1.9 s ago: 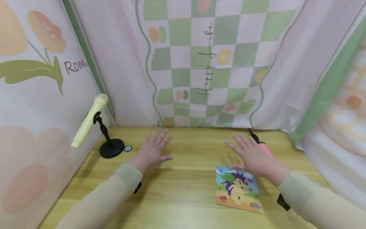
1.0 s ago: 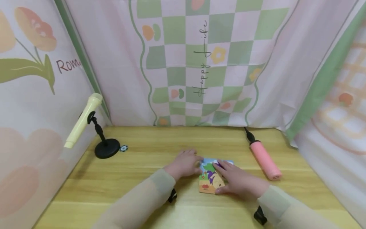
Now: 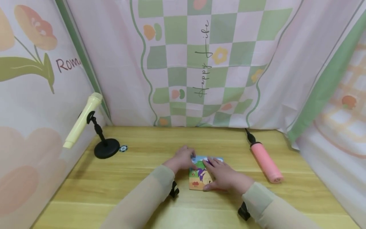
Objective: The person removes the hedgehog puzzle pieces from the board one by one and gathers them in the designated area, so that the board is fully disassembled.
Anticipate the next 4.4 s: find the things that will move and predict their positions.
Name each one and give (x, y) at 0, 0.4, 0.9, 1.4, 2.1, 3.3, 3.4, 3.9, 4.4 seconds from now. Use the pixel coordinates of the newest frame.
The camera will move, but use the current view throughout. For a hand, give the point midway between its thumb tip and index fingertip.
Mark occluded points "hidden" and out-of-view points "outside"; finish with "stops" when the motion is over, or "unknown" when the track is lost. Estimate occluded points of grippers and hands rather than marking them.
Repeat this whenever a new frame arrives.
blue and green corner puzzle piece: (197, 161) (197, 160) (178, 154) (147, 154) stops
left hand: (204, 163) (202, 158) (184, 148) (153, 149) (169, 145) (210, 164) (210, 165) (210, 164) (209, 160)

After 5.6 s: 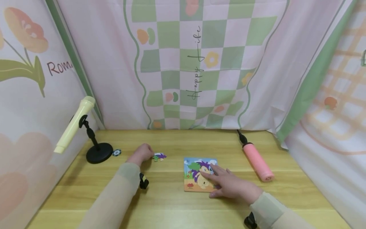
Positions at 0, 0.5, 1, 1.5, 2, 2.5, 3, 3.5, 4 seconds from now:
sky and butterfly corner puzzle piece: (212, 163) (212, 163) (212, 163) (212, 163) (211, 164) (200, 156) (180, 151) (177, 154) (177, 153)
left hand: (160, 155) (179, 145) (209, 159) (216, 169) (216, 168) (205, 159) (185, 153) (182, 157) (197, 168)

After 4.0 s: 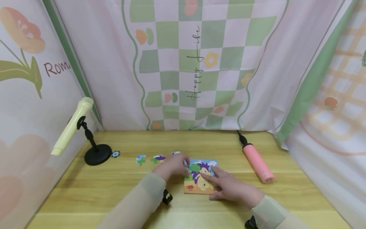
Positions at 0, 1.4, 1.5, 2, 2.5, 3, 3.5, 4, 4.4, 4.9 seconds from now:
puzzle piece with tulip and purple spines: (192, 176) (192, 175) (192, 175) (192, 174) (192, 174) (192, 174) (192, 168) (147, 165) (136, 176) (137, 177)
left hand: (197, 170) (197, 171) (197, 170) (197, 169) (198, 172) (198, 172) (196, 163) (151, 160) (139, 171) (167, 160)

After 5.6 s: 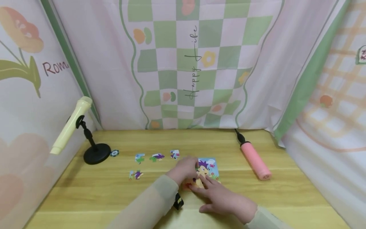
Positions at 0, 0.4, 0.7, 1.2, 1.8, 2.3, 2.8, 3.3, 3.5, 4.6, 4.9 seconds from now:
beige hedgehog centre puzzle piece: (201, 172) (201, 173) (201, 172) (201, 171) (193, 165) (160, 159) (155, 172) stops
left hand: (206, 174) (206, 174) (206, 174) (206, 172) (197, 159) (165, 154) (160, 167) (162, 168) (165, 164) (213, 173) (213, 173)

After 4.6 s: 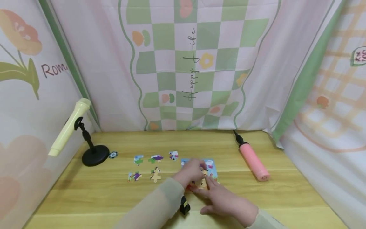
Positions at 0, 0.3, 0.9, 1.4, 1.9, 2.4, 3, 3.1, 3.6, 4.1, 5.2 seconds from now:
puzzle piece with hedgehog nose and sky: (210, 174) (210, 174) (209, 175) (209, 173) (197, 161) (174, 167) (176, 172) (176, 172) hidden hidden (175, 172)
left hand: (211, 174) (212, 174) (213, 174) (214, 171) (202, 157) (178, 162) (179, 167) (179, 167) (193, 176) (200, 183) (201, 183)

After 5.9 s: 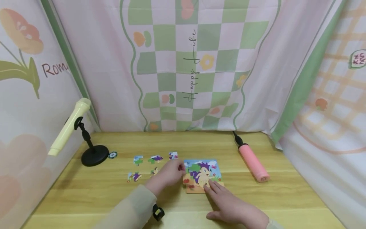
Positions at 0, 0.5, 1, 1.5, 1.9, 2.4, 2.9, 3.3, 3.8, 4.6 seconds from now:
orange corner puzzle piece with red apples: (188, 179) (147, 185) (129, 197) (129, 198) (129, 198) (129, 198) (129, 198) (129, 198) (129, 198) hidden
orange puzzle piece with hedgehog feet: (202, 186) (202, 186) (202, 186) (202, 186) (202, 186) (202, 186) (202, 186) (205, 187) (206, 186) (188, 180)
left hand: (192, 173) (153, 177) (133, 190) (146, 179) (185, 175) (210, 184) (210, 184) (210, 184) (210, 184) (190, 174)

